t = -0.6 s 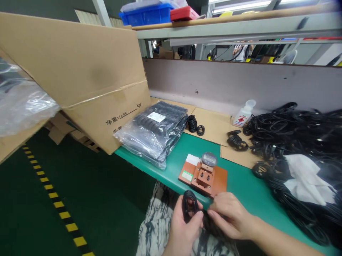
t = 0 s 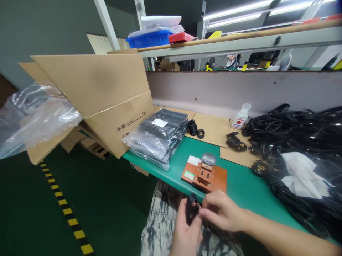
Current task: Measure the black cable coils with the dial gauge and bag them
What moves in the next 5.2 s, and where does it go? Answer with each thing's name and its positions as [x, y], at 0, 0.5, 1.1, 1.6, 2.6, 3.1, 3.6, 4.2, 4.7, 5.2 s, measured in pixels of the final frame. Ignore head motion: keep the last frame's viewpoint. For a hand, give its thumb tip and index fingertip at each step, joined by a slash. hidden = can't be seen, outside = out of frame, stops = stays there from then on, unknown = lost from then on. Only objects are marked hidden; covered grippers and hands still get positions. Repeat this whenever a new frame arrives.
coiled black cable: [192, 209] [204, 208] [205, 210] [206, 209] [208, 216] [206, 208] [198, 190] stops
left hand: [203, 207]/[196, 203] [216, 226]/[199, 200] [211, 234]/[199, 194] [203, 215]/[202, 194] [207, 210]/[206, 220] [207, 202]/[201, 212] [202, 187]/[200, 201] [201, 186]/[200, 201] stops
right hand: [201, 209]/[207, 216] [207, 203]/[210, 208] [207, 201]/[209, 204] [206, 204]/[213, 205] [209, 198]/[213, 204] [212, 196]/[209, 196] [210, 191]/[202, 181] [209, 187]/[201, 181] stops

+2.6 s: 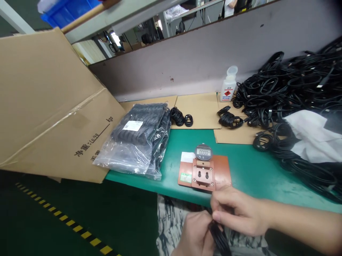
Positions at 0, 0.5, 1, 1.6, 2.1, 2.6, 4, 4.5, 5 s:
coiled black cable: [220, 238] [214, 229] [199, 204] [199, 200] [200, 198] [198, 198] [198, 193] stops
left hand: [216, 227]/[218, 237] [213, 217]/[210, 230] [204, 198]/[205, 214] [202, 194]/[205, 212] [204, 193]/[207, 213] [201, 192]/[207, 212] [202, 186]/[209, 206] [201, 186]/[206, 205] [201, 187]/[206, 205]
right hand: [215, 215]/[222, 220] [219, 212]/[214, 215] [214, 201]/[201, 193] [211, 196]/[200, 192] [212, 196]/[201, 191] [212, 195]/[200, 188] [211, 194]/[201, 193] [211, 194]/[201, 195] [212, 194]/[204, 197]

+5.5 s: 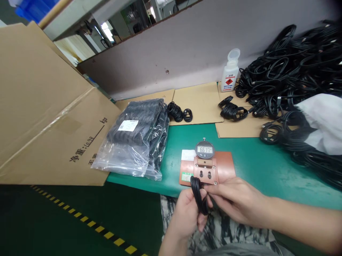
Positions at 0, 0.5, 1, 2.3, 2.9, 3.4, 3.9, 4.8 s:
coiled black cable: [199, 195] [200, 196] [200, 196] [228, 248] [222, 205] [211, 191] [187, 104] [187, 110]
left hand: [203, 188]/[208, 207] [203, 189]/[209, 207] [203, 188]/[209, 206] [236, 244]/outside [219, 215]/[227, 215] [218, 213]/[213, 205] [190, 111]/[187, 110] [190, 117]/[186, 114]
right hand: [215, 196]/[208, 202] [214, 195]/[207, 201] [214, 195]/[206, 200] outside/[222, 232] [236, 220]/[223, 213] [225, 195]/[208, 186] [219, 188]/[213, 191] [216, 194]/[213, 191]

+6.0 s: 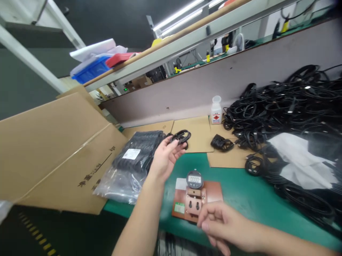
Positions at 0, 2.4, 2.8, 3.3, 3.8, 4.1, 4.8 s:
coiled black cable: [181, 137] outside outside [196, 254] [193, 251] [192, 244] [193, 245]
left hand: [179, 140]/[177, 137] [209, 254]/outside outside outside [197, 246]/outside [196, 240]/outside [197, 240]/outside
right hand: [200, 224]/[200, 228] [200, 254]/[206, 248] [202, 248]/[208, 246] [210, 246]/[192, 248] outside/[188, 239] outside/[189, 234] [205, 252]/[190, 235]

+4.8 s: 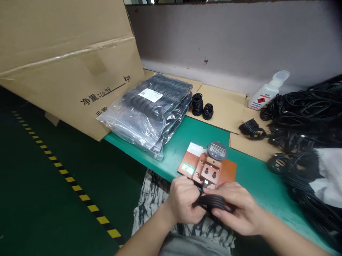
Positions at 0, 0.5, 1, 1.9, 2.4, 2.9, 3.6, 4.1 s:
coiled black cable: [212, 204] [212, 203] [212, 199] [211, 196] stops
left hand: [202, 198]/[195, 210] [202, 197]/[196, 209] [202, 196]/[194, 206] [203, 197]/[191, 202] stops
right hand: [214, 211]/[202, 193] [214, 209]/[203, 193] [220, 206]/[204, 192] [221, 202]/[207, 198] [219, 202]/[207, 199] [219, 201]/[207, 200] [219, 201]/[209, 204] [219, 200]/[207, 200]

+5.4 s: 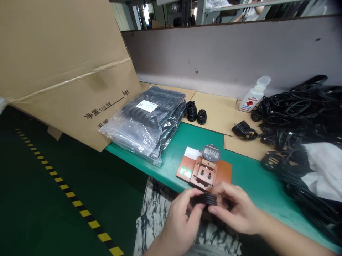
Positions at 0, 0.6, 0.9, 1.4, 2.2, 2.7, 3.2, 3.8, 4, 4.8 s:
coiled black cable: [205, 201] [205, 202] [205, 205] [204, 208] [202, 204] [204, 207] [203, 203] [201, 202] [202, 199] [200, 196]
left hand: [200, 204]/[204, 196] [210, 210]/[211, 200] [211, 209]/[213, 207] [208, 211]/[208, 206] [203, 204]/[201, 188] [209, 208]/[205, 217] [206, 211]/[215, 213] [199, 198]/[200, 214] [200, 196]/[203, 210] [201, 194]/[202, 209]
right hand: [211, 208]/[215, 204] [214, 194]/[209, 196] [214, 201]/[206, 195] [213, 205]/[213, 207] [211, 213]/[202, 205] [214, 214]/[204, 205] [212, 209]/[205, 202] [212, 213]/[202, 194] [212, 214]/[201, 193] [213, 216]/[203, 205]

